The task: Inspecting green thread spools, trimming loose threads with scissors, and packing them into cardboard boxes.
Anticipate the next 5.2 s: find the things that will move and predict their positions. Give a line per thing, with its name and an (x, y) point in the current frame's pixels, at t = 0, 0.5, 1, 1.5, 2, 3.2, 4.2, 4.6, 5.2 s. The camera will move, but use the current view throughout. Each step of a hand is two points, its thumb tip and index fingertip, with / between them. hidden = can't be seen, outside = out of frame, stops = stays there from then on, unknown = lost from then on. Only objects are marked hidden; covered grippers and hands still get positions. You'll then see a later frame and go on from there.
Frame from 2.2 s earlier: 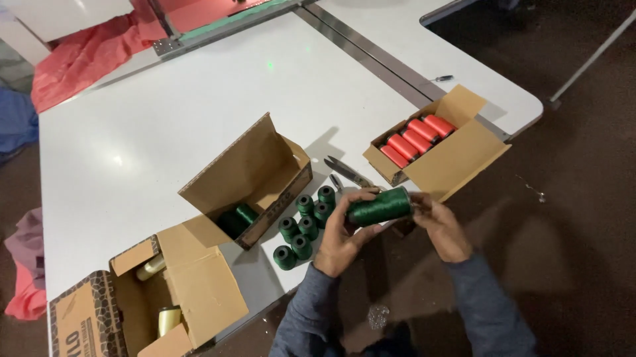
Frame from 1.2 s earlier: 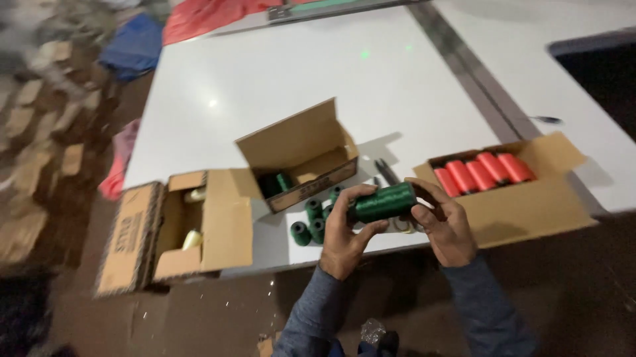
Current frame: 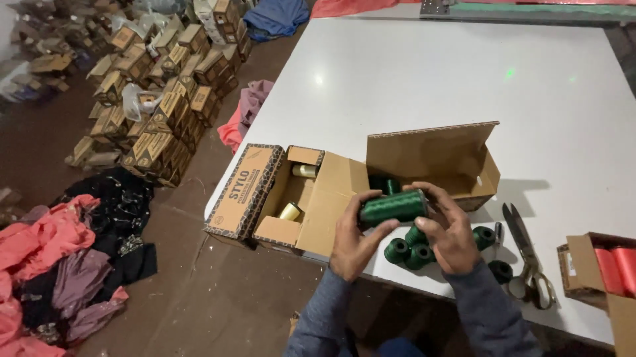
green thread spool: (394, 207) (420, 186) (440, 186) (454, 185) (460, 183) (473, 189) (480, 193) (479, 195) (481, 201)
left hand: (396, 221)/(379, 193) (433, 202)/(407, 170) (451, 204)/(425, 168) (457, 204)/(440, 171) (463, 202)/(443, 174) (480, 207)/(462, 174) (483, 214)/(459, 177) (482, 217)/(463, 181) (480, 222)/(467, 190)
right hand: (412, 219)/(413, 182) (444, 195)/(442, 163) (463, 188)/(459, 161) (477, 191)/(472, 161) (483, 188)/(476, 162) (497, 190)/(485, 165) (501, 201)/(500, 164) (505, 199)/(498, 167) (508, 206)/(498, 172)

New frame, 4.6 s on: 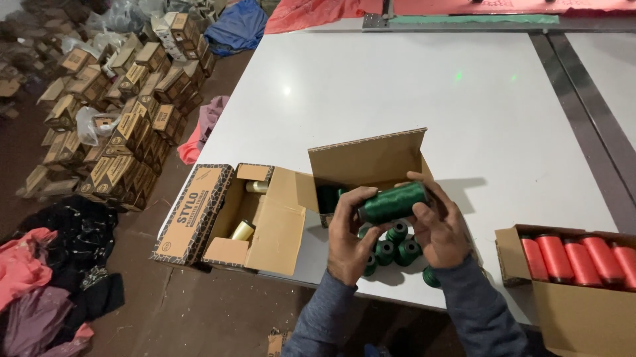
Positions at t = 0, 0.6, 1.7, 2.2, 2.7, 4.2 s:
green thread spool: (394, 202) (395, 208) (405, 226) (375, 240) (382, 238) (391, 244)
left hand: (394, 224)/(373, 191) (391, 229)/(375, 200) (398, 256)/(374, 211) (354, 216)/(363, 192) (370, 214)/(381, 201) (375, 205)/(384, 202)
right hand: (418, 204)/(414, 173) (420, 211)/(413, 178) (430, 241)/(433, 190) (378, 212)/(361, 211) (379, 209)/(368, 215) (387, 212)/(372, 222)

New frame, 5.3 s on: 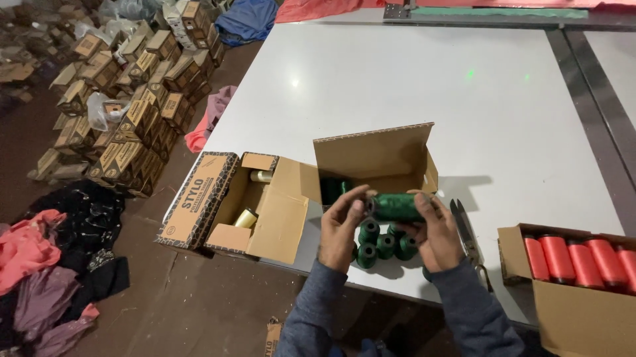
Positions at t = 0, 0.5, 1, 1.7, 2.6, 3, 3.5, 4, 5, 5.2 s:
green thread spool: (397, 207) (405, 205) (404, 207) (403, 210) (408, 208) (426, 207) (408, 208) (422, 209) (431, 203) (428, 197)
left hand: (369, 205)/(375, 192) (352, 204)/(353, 208) (405, 254)/(404, 251) (331, 204)/(339, 223) (416, 252)/(406, 250) (310, 195)/(318, 207) (413, 250)/(407, 240) (356, 211)/(369, 234) (376, 215)/(378, 208) (408, 248)/(405, 258)
right hand: (420, 192)/(412, 189) (431, 183)/(419, 186) (424, 173)/(418, 173) (429, 188)/(423, 205) (435, 173)/(430, 195) (458, 179)/(449, 204) (433, 178)/(429, 176) (463, 185)/(421, 186) (443, 182)/(423, 175) (441, 176)/(427, 171)

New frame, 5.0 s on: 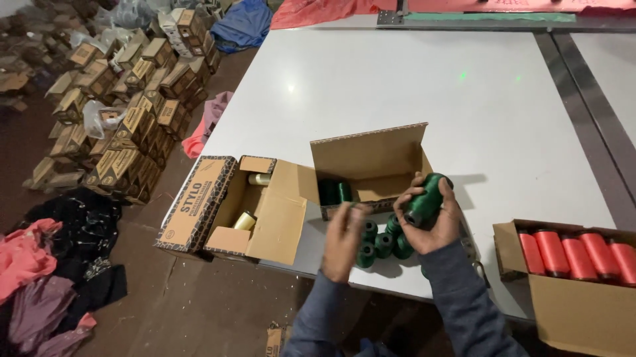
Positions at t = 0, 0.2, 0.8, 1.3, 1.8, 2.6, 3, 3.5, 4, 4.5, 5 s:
green thread spool: (427, 200) (425, 195) (428, 196) (420, 206) (402, 200) (387, 190) (360, 180) (362, 191) (355, 188) stops
green thread spool: (342, 247) (342, 247) (342, 247) (342, 247) (342, 247) (342, 247) (342, 247) (342, 241) (330, 205) (346, 207) (350, 218)
left hand: (374, 213)/(376, 207) (406, 245)/(404, 256) (397, 229)/(387, 219) (351, 205)/(368, 223) (390, 231)/(386, 234) (353, 220)/(363, 213) (345, 238)/(340, 231) (352, 255)/(340, 232) (340, 215)/(329, 197) (343, 284)/(365, 271) (374, 304)/(386, 302)
right hand: (439, 179)/(419, 173) (437, 174)/(423, 169) (437, 176)/(424, 173) (403, 191)/(412, 190) (383, 203)/(399, 180) (376, 176)/(401, 174) (356, 179)/(377, 166) (362, 192)/(363, 181) (348, 216)/(348, 198) (368, 226)/(368, 194) (372, 238)/(371, 205)

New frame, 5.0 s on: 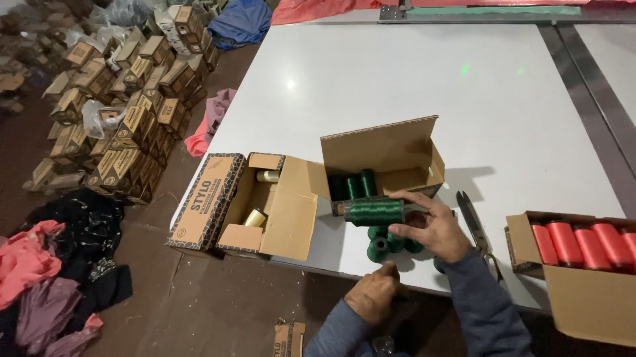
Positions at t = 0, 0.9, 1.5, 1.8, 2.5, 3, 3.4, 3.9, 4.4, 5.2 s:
green thread spool: (375, 211) (372, 217) (380, 221) (380, 226) (389, 228) (395, 227) (407, 213) (398, 221) (390, 224) (392, 213)
left hand: (392, 297)/(404, 295) (375, 296)/(388, 289) (380, 229)/(374, 217) (379, 223)/(375, 226) (376, 222)/(376, 224) (388, 222)/(380, 228) (385, 221)/(382, 223) (391, 226)/(390, 221) (384, 221)/(380, 226) (373, 220)/(380, 226)
right hand: (392, 231)/(389, 198) (388, 234)/(386, 201) (389, 239)/(395, 203) (386, 242)/(394, 207) (390, 248)/(401, 216) (397, 238)/(412, 211) (408, 231)/(433, 209) (398, 239)/(419, 213) (393, 239)/(411, 213) (399, 220)/(413, 222)

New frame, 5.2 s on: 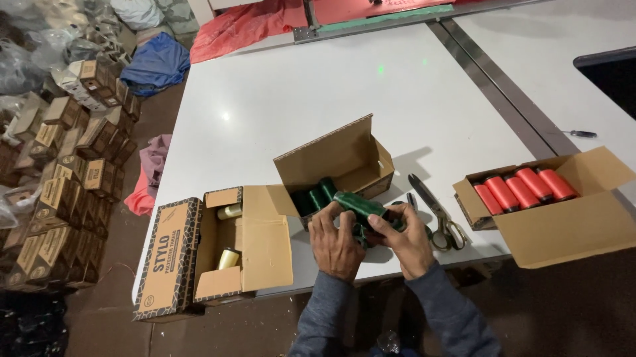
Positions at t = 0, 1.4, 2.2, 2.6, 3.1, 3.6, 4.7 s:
green thread spool: (362, 209) (367, 232) (368, 203) (367, 187) (361, 189) (354, 194) (406, 196)
left hand: (346, 221)/(354, 225) (332, 213)/(337, 215) (332, 201)/(336, 201) (359, 200)/(357, 199) (354, 203)/(352, 202) (339, 207)/(338, 207) (374, 216)/(360, 211)
right hand: (369, 215)/(381, 213) (371, 238)/(375, 210) (379, 212)/(391, 198) (372, 210)/(391, 190) (370, 209)/(386, 191) (366, 213)/(378, 194) (415, 168)/(396, 170)

